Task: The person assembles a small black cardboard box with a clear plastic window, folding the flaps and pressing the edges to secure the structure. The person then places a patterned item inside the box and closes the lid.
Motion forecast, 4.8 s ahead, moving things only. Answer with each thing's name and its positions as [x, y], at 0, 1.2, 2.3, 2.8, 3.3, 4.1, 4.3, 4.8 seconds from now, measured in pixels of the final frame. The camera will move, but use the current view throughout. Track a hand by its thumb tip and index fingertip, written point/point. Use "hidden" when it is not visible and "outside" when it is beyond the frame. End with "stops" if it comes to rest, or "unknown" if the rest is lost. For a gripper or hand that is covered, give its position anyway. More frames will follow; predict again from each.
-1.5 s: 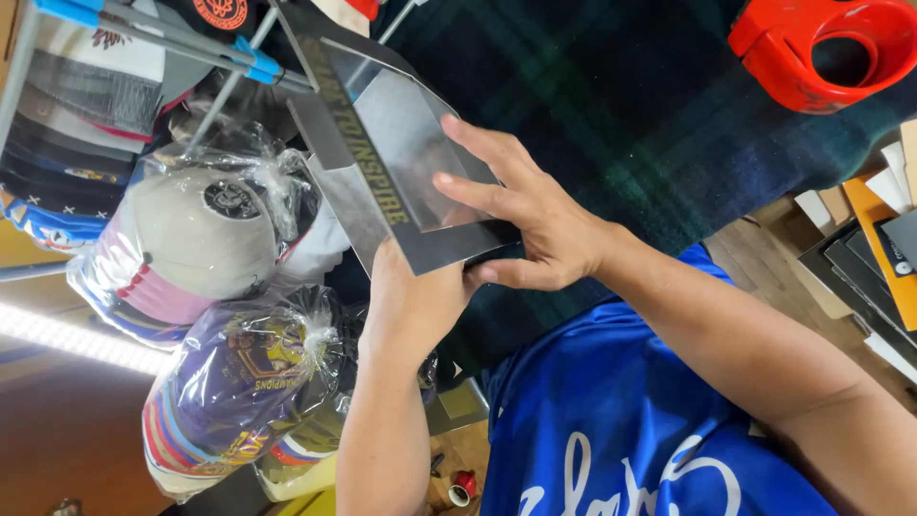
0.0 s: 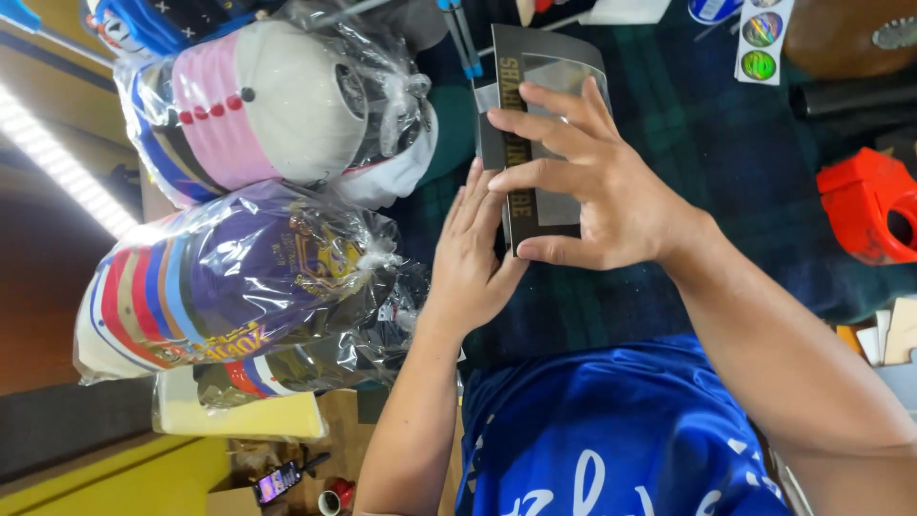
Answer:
left hand: [530, 240]/[507, 176] [492, 202]/[491, 114] [498, 120]/[501, 76] [481, 139]/[474, 108] [471, 169]/[498, 153] [500, 183]/[496, 157] stops
right hand: [519, 253]/[494, 190] [530, 195]/[578, 94] [515, 249]/[555, 125] [515, 251]/[557, 116] [531, 220]/[563, 103] [522, 246]/[530, 134] [521, 250]/[523, 150] [520, 208]/[519, 159]

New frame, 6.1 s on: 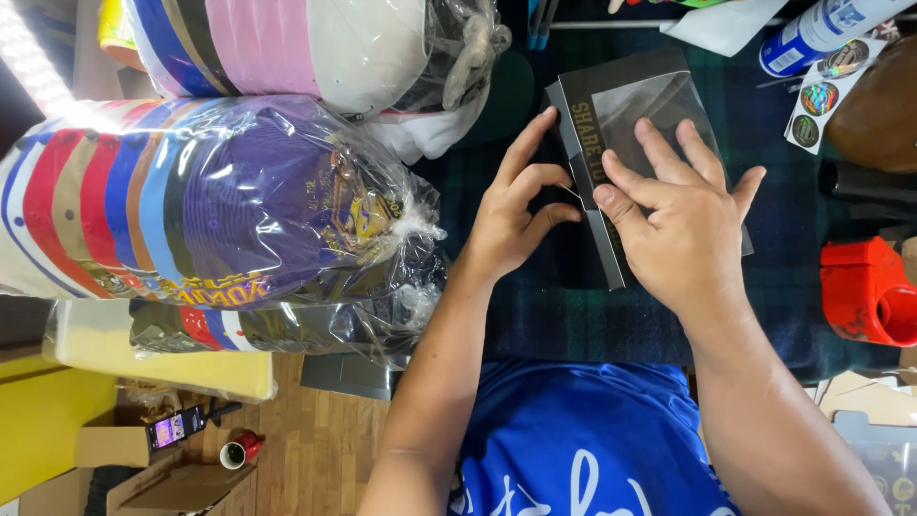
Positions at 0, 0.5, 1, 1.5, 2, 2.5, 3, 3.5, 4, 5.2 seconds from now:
black cardboard box with clear window: [649, 165] [655, 161] [690, 171] [683, 184] [675, 193] [688, 189] [708, 174] [723, 155] [732, 145] [735, 146]
left hand: [581, 207]/[571, 190] [610, 223]/[582, 125] [626, 216]/[597, 154] [597, 202]/[575, 164] [598, 209]/[597, 192] [607, 201]/[635, 185] [636, 190]/[650, 179] [672, 181]/[680, 175] [675, 173]/[680, 172] [671, 181]/[682, 168]
right hand: [601, 188]/[601, 162] [615, 194]/[629, 160] [647, 205]/[660, 187] [622, 213]/[631, 205] [622, 219]/[619, 219] [633, 205]/[635, 233] [675, 230]/[684, 222] [735, 223]/[827, 199] [738, 218]/[828, 220] [698, 215]/[672, 236]

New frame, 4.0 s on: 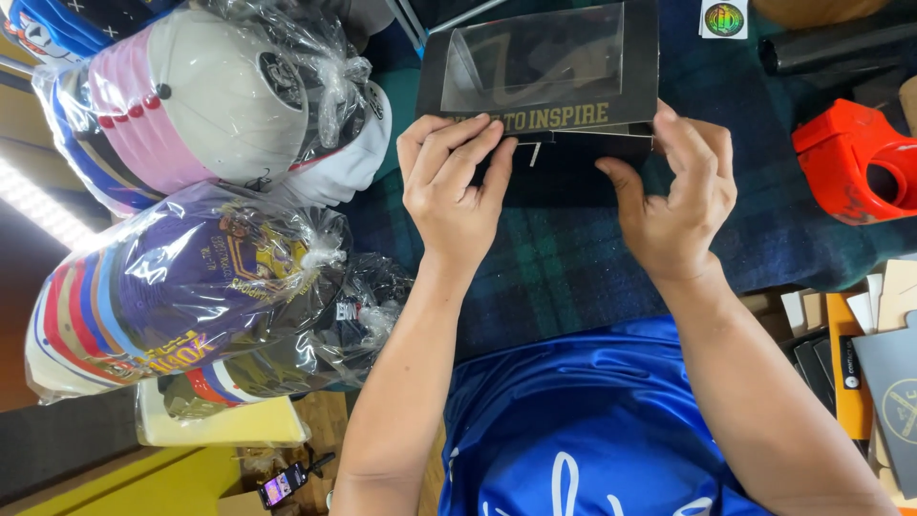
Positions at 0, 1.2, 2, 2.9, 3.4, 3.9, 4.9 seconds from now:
black cardboard box with clear window: [542, 83] [530, 84] [538, 82] [539, 81] [547, 84] [523, 57] [513, 56]
left hand: [507, 129]/[499, 128] [500, 139]/[493, 125] [514, 145]/[507, 130] [496, 149]/[514, 135] [526, 161]/[526, 127] [507, 117]/[501, 85] [508, 114]/[512, 86]
right hand: [602, 147]/[664, 117] [525, 162]/[519, 190] [560, 139]/[578, 152] [587, 144]/[593, 140] [590, 143]/[594, 144] [570, 81]/[568, 80] [555, 69]/[578, 67]

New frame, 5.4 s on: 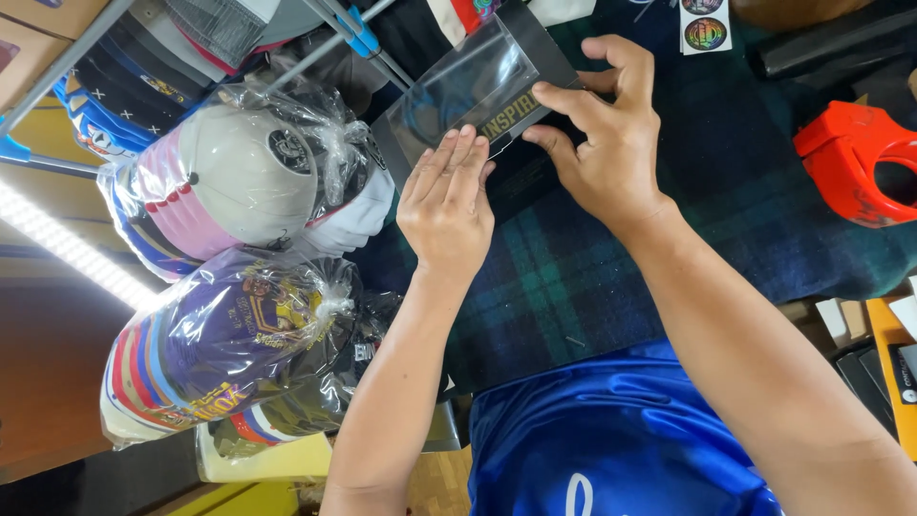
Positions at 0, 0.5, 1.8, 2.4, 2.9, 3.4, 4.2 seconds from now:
black cardboard box with clear window: [476, 103] [475, 104] [456, 109] [460, 101] [461, 98] [476, 132] [445, 152]
left hand: [482, 153]/[483, 142] [478, 149]/[481, 145] [481, 165]/[460, 144] [483, 166]/[474, 154] [480, 168]/[479, 164] [504, 135]/[457, 49] [487, 152]/[417, 79]
right hand: [522, 121]/[540, 89] [505, 129]/[502, 121] [495, 118]/[494, 124] [503, 141]/[500, 127] [505, 135]/[511, 137] [540, 127]/[587, 68] [481, 180]/[481, 153]

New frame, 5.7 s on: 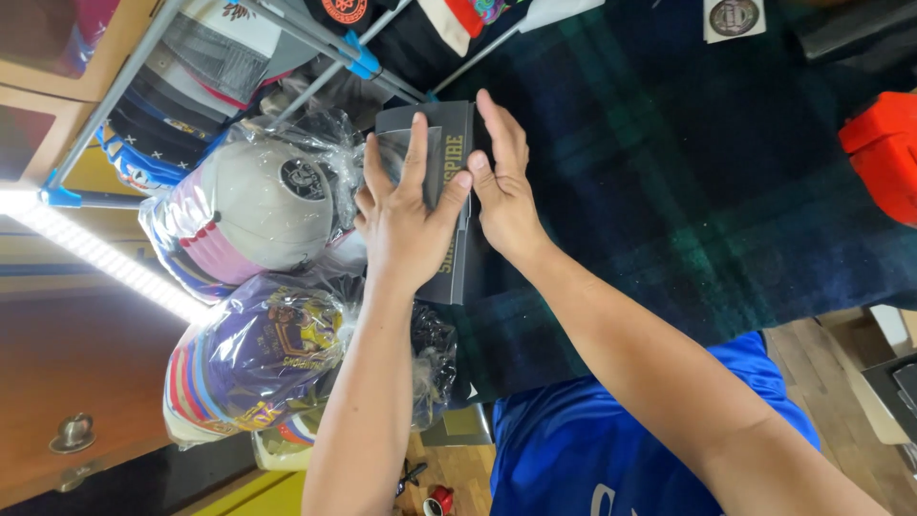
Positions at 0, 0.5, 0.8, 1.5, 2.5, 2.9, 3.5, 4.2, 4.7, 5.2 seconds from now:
black cardboard box with clear window: [426, 198] [420, 198] [409, 197] [398, 203] [396, 187] [392, 188] [399, 184] [390, 192] stops
left hand: [465, 171]/[420, 116] [448, 184]/[413, 127] [452, 252]/[422, 221] [431, 251]/[418, 235] [422, 229]/[409, 224] [406, 230]/[408, 231] [420, 228]/[400, 223] [391, 253]/[385, 253] [403, 262]/[396, 250] [400, 260]/[404, 244]
right hand: [477, 155]/[484, 101] [461, 150]/[454, 103] [459, 149]/[445, 72] [444, 229]/[449, 186] [440, 200]/[417, 194] [427, 196]/[425, 197] [438, 201]/[423, 193] [425, 203]/[416, 190] [431, 203]/[417, 184] [432, 216]/[417, 189]

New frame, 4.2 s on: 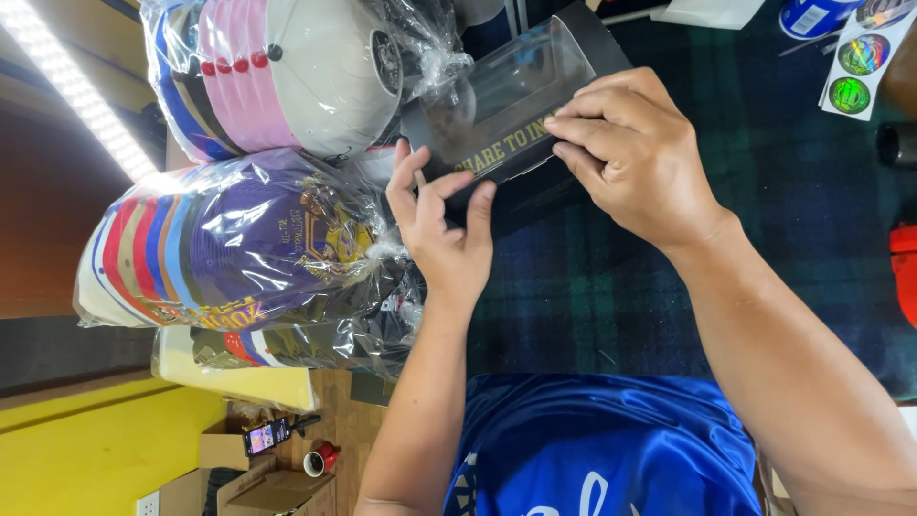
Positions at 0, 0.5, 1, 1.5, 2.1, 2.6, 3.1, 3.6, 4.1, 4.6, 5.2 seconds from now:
left hand: [482, 183]/[472, 181] [486, 198]/[479, 183] [489, 194]/[496, 179] [488, 191]/[494, 177] [498, 184]/[497, 188] [511, 164]/[518, 158] [526, 166]/[512, 149] [519, 154]/[514, 148] [508, 160]/[517, 147] [503, 164]/[521, 169] [525, 157]/[517, 151]
right hand: [545, 143]/[551, 124] [547, 146]/[550, 118] [542, 161]/[549, 124] [544, 145]/[546, 129] [542, 148]/[549, 136] [547, 136]/[552, 141] [552, 150]/[551, 124] [540, 129]/[545, 130] [542, 138]/[548, 129] [543, 140]/[550, 146] [536, 148]/[543, 126]

